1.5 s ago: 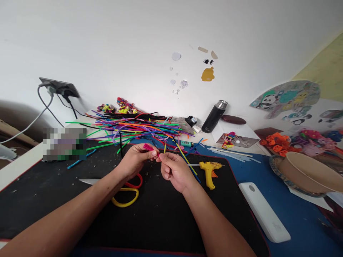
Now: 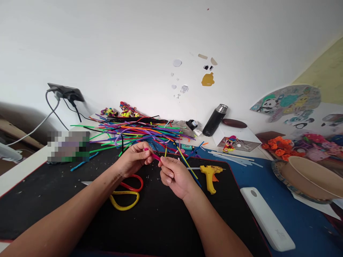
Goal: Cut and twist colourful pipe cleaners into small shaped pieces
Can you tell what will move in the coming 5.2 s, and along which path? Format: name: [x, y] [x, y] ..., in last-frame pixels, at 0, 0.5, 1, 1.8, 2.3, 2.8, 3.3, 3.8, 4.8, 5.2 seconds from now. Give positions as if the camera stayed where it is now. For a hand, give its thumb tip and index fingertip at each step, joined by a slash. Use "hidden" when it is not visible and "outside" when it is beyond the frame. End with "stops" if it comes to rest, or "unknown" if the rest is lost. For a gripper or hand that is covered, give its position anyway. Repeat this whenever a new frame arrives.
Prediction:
magenta pipe cleaner: [153, 155] [154, 153] [157, 152] [156, 151] [155, 152] [154, 154] [156, 157] [158, 160] [160, 164] [161, 159]
left hand: [151, 152]/[147, 154] [155, 151]/[151, 153] [157, 154]/[159, 153] [154, 146]/[152, 151] [156, 148]/[153, 154] [158, 151]/[153, 157] [161, 160]/[156, 166] [162, 165]/[157, 169] [162, 162]/[159, 169] [166, 163]/[162, 166]
right hand: [161, 157]/[161, 167] [159, 155]/[157, 161] [159, 155]/[159, 165] [157, 159]/[158, 157] [160, 159]/[156, 162] [158, 161]/[156, 164] [161, 158]/[159, 163] [160, 158]/[160, 165] [161, 155]/[162, 160] [163, 154]/[165, 158]

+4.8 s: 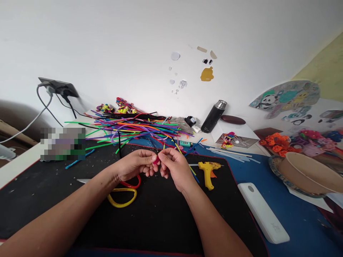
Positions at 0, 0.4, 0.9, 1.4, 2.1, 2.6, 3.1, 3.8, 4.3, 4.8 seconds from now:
magenta pipe cleaner: [157, 161] [159, 156] [158, 153] [157, 158] [159, 151] [159, 154] stops
left hand: [159, 159]/[157, 166] [163, 160]/[160, 163] [160, 155]/[156, 162] [159, 160]/[158, 166] [161, 154]/[156, 162] [159, 157]/[155, 164] [162, 154]/[157, 162] [160, 153]/[152, 162] stops

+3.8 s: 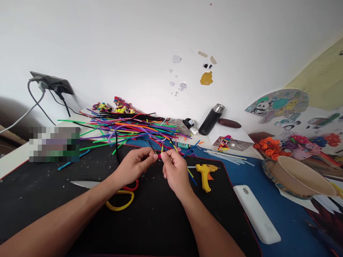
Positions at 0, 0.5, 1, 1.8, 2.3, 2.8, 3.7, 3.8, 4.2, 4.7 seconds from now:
left hand: [160, 155]/[151, 165] [160, 156]/[152, 165] [159, 154]/[150, 164] [159, 153]/[151, 164] [161, 160]/[158, 162] [158, 158]/[158, 163] [158, 159]/[148, 169] [159, 158]/[148, 169] [160, 160]/[148, 171] [160, 163]/[158, 164]
right hand: [162, 151]/[163, 161] [162, 151]/[164, 160] [161, 152]/[160, 159] [161, 152]/[160, 165] [164, 150]/[165, 165] [162, 150]/[161, 166] stops

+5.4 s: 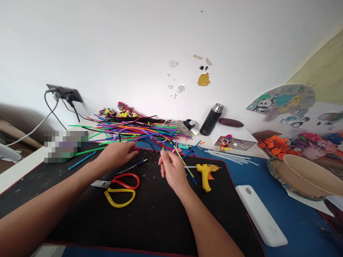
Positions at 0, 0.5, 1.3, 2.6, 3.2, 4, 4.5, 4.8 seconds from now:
orange pipe cleaner: hidden hidden hidden hidden hidden [145, 123] [148, 117] [160, 135]
left hand: [137, 151]/[133, 153] [140, 153]/[130, 156] [145, 156]/[139, 158] [136, 128]/[137, 129] [136, 127]/[139, 129] [130, 122]/[131, 123] [135, 126]/[132, 127] [148, 145]/[144, 149]
right hand: [161, 149]/[161, 165] [159, 151]/[158, 166] [157, 153]/[158, 168] [149, 161]/[152, 173] [147, 164]/[151, 175] [145, 168]/[152, 178] [145, 166]/[150, 176] [156, 153]/[155, 160]

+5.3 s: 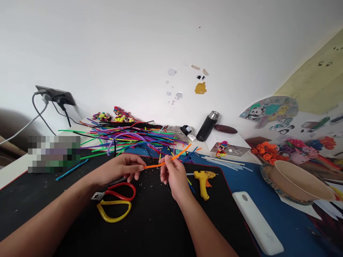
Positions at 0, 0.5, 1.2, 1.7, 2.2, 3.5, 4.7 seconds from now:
orange pipe cleaner: [161, 164] [156, 164] [154, 164] [153, 166] [159, 160] [149, 180] [149, 180]
left hand: [145, 167]/[146, 169] [146, 165]/[152, 160] [146, 157]/[148, 161] [142, 151]/[144, 156] [139, 165]/[137, 167] [149, 168]/[144, 170] [148, 164]/[143, 168]
right hand: [167, 153]/[161, 162] [165, 154]/[158, 163] [157, 158]/[155, 165] [159, 157]/[155, 165] [163, 156]/[159, 159] [145, 173]/[144, 174] [151, 169]/[151, 171]

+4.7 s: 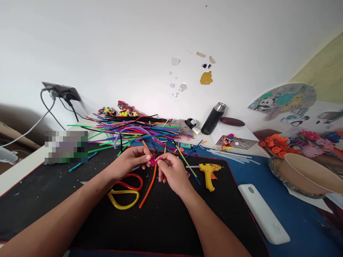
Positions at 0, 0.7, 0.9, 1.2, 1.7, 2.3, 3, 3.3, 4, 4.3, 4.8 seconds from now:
magenta pipe cleaner: [153, 161] [153, 158] [156, 159] [153, 157] [158, 149] [157, 147] [162, 147] [154, 144] [160, 152] [157, 157] [153, 149]
left hand: [153, 156]/[149, 161] [149, 158]/[147, 153] [154, 159]/[154, 158] [152, 153]/[151, 156] [145, 146]/[146, 145] [153, 161]/[149, 161] [148, 150]/[145, 155] [129, 137]/[128, 139] [145, 150]/[153, 139] [149, 153]/[153, 156] [140, 145]/[140, 149]
right hand: [156, 161]/[156, 163] [161, 155]/[163, 159] [161, 156]/[162, 159] [161, 157]/[162, 160] [173, 149]/[174, 152] [172, 146]/[170, 151] [164, 151]/[163, 164] [176, 145]/[175, 161] [164, 151]/[168, 167] [160, 153]/[164, 170] [169, 148]/[172, 164]

